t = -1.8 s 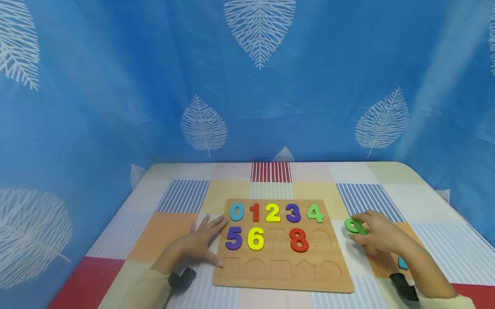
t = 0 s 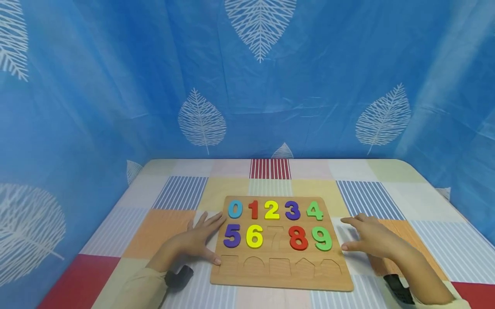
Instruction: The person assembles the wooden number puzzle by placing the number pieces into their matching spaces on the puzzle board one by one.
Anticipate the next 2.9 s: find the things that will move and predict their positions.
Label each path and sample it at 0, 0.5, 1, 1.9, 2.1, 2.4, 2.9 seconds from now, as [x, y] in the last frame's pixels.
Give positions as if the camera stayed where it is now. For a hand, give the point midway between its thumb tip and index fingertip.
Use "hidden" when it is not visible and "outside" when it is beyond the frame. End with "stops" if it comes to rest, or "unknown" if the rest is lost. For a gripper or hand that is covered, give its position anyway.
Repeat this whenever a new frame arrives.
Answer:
light blue number 7 piece: [406, 254] [406, 254] [405, 251] [403, 250] [393, 242] [329, 228] hidden
right hand: [343, 236] [374, 235] [398, 251] [398, 250] [380, 240] [326, 230] unknown

